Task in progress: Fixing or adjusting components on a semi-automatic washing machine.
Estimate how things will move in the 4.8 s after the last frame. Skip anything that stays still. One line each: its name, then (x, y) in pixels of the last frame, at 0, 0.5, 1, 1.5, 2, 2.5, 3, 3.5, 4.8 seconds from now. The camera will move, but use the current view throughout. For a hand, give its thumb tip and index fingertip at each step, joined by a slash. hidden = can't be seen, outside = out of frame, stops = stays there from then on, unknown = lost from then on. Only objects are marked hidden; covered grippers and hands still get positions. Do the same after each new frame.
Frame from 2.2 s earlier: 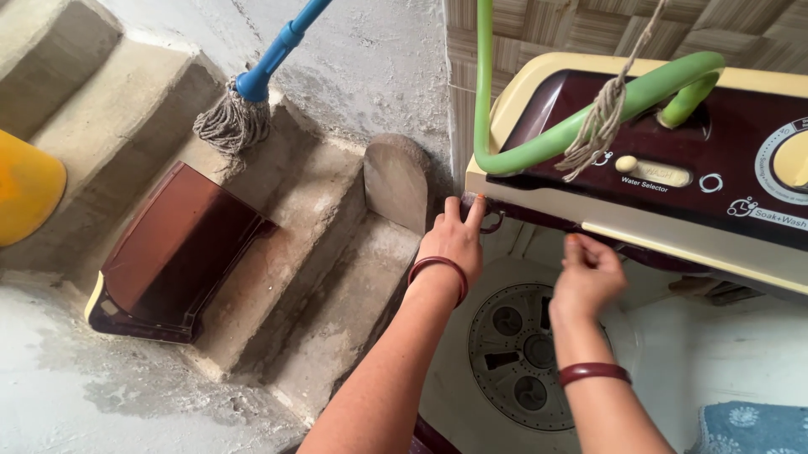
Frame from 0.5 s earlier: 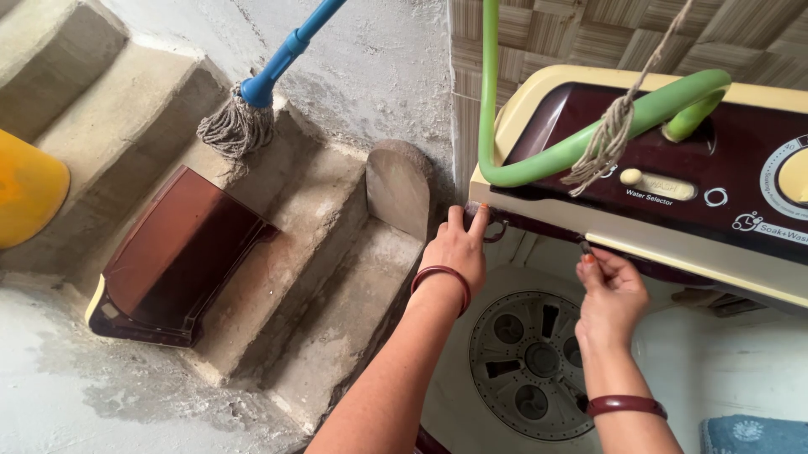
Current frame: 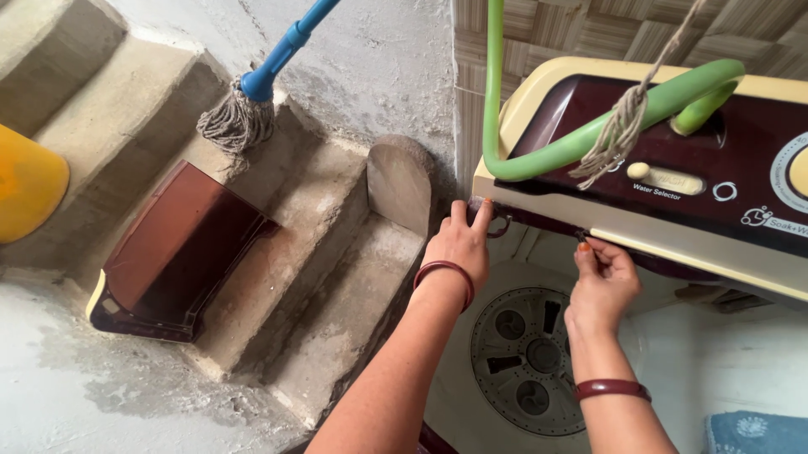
small dark metal tool: (582, 237) (578, 238) (580, 238) (581, 244) (562, 248) (541, 253) (520, 258) (541, 329) (563, 333)
left hand: (471, 249)/(486, 200) (470, 251)/(485, 201) (472, 252)/(485, 204) (474, 252)/(485, 203) (472, 242)/(468, 200) (475, 239)/(473, 201) (475, 241)/(472, 203) (479, 240)/(478, 203) (518, 309)/(520, 303)
right hand: (582, 247)/(588, 244) (580, 247)/(586, 243) (579, 248)/(586, 244) (578, 250)/(584, 246) (564, 254)/(567, 248) (487, 260)/(490, 253) (524, 250)/(528, 253) (544, 335)/(544, 330) (575, 336)/(569, 330)

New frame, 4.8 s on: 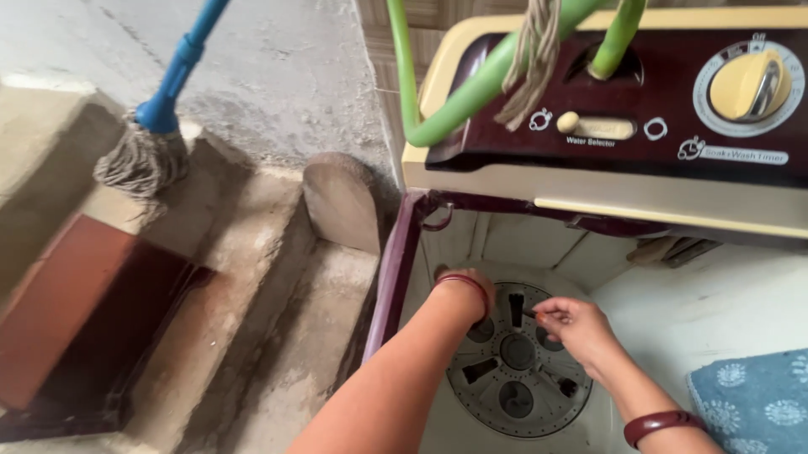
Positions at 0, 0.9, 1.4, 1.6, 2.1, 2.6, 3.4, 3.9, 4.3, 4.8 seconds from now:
left hand: (482, 298)/(482, 292) (456, 275)/(456, 266) (452, 289)/(449, 281) (453, 293)/(449, 281) (453, 293)/(445, 284) (453, 295)/(445, 279) (452, 255)/(457, 249) (447, 262)/(449, 256) (446, 253)/(447, 248) (440, 248)/(444, 243)
right hand: (542, 315)/(535, 310) (445, 273)/(440, 276) (437, 269)/(436, 269) (433, 269)/(434, 265) (424, 277)/(427, 267) (435, 270)/(435, 262) (440, 264)/(437, 272) (440, 262)/(434, 268) (437, 268)/(444, 271) (430, 273)/(440, 267)

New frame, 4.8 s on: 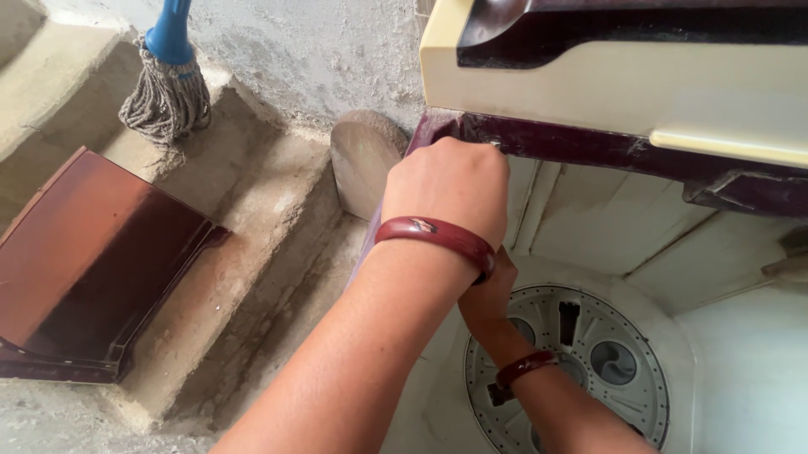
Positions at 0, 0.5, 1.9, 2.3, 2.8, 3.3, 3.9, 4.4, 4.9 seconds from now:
small dark metal tool: hidden hidden (550, 205) (574, 174) (569, 168) (565, 162) hidden hidden hidden
left hand: (470, 192)/(478, 188) (471, 194)/(480, 190) (498, 239)/(500, 240) (502, 266)/(511, 268) (506, 280)/(513, 283) (527, 306)/(529, 305) (521, 313)/(524, 312) stops
right hand: (454, 248)/(470, 243) (456, 250)/(464, 241) (552, 208)/(557, 212) (580, 181)/(584, 178) (585, 169)/(588, 176) (577, 168)/(574, 165) (584, 156)/(586, 164) (577, 171)/(576, 170) (575, 162)/(578, 159)

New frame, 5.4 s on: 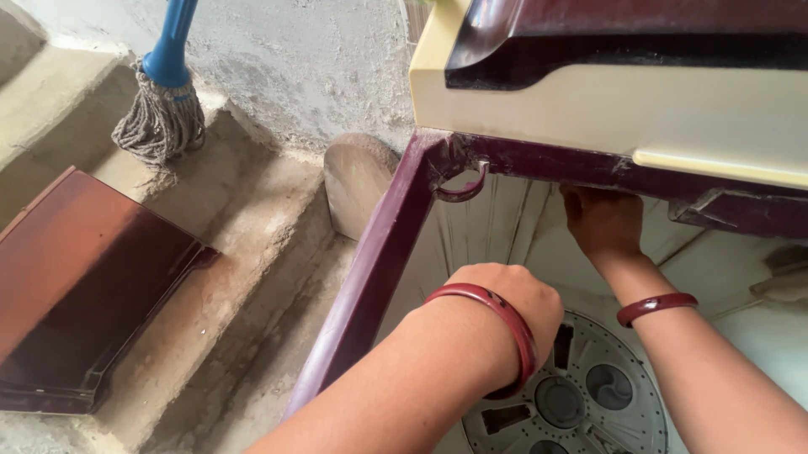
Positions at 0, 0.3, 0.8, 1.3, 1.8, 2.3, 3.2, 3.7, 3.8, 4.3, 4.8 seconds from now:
right hand: (563, 188)/(565, 187) (564, 181)/(578, 185) (567, 187)/(575, 187) (569, 174)/(585, 177) (564, 176)/(574, 176) (557, 186)/(565, 183) (558, 182)/(563, 182) (562, 181)/(560, 181) (562, 180)/(571, 186) (559, 194)/(562, 197) (556, 203)/(562, 207)

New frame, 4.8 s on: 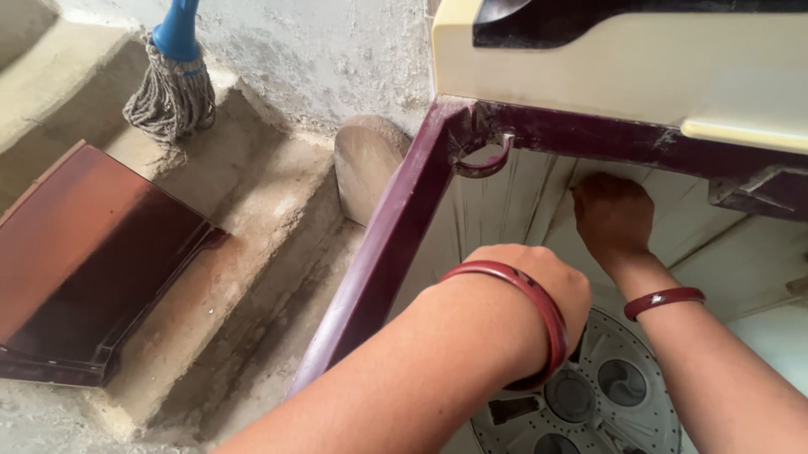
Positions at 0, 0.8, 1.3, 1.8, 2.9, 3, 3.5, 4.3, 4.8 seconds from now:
small dark metal tool: hidden (567, 235) (570, 201) (578, 249) hidden hidden hidden hidden hidden
left hand: (538, 327)/(536, 328) (521, 317)/(522, 314) (530, 323)/(528, 317) (527, 330)/(527, 319) (505, 309)/(506, 298) (499, 313)/(503, 299) (495, 318)/(498, 300) (481, 309)/(486, 292) (487, 317)/(487, 288)
right hand: (579, 189)/(585, 193) (575, 240)/(577, 231) (577, 214)/(576, 207) (583, 259)/(582, 256) (487, 294)/(494, 290) (467, 326)/(475, 305) (432, 377)/(429, 343) (429, 374)/(426, 345) (436, 365)/(438, 323)

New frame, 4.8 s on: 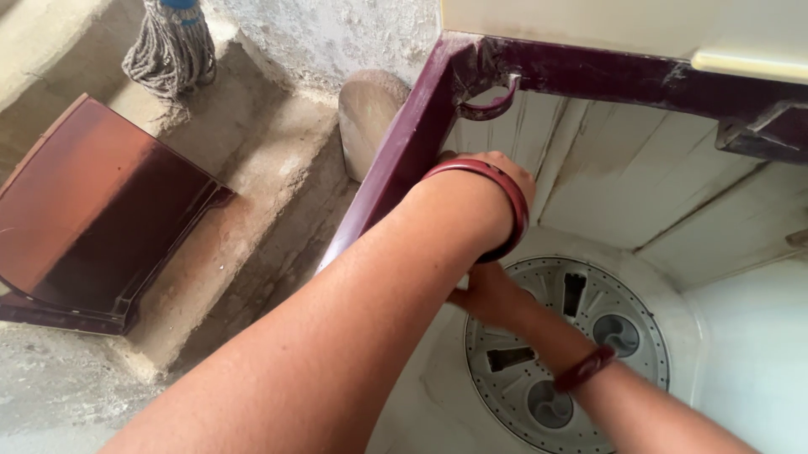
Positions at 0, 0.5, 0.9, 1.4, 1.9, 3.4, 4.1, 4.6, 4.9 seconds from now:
small dark metal tool: hidden hidden (591, 243) outside outside outside outside outside outside
left hand: (485, 232)/(486, 208) (483, 210)/(488, 196) (477, 240)/(488, 220) (644, 283)/(660, 283) (693, 285)/(740, 268) outside outside outside outside
right hand: (434, 292)/(437, 254) (471, 217)/(476, 189) (609, 246)/(606, 233) outside outside outside outside outside outside

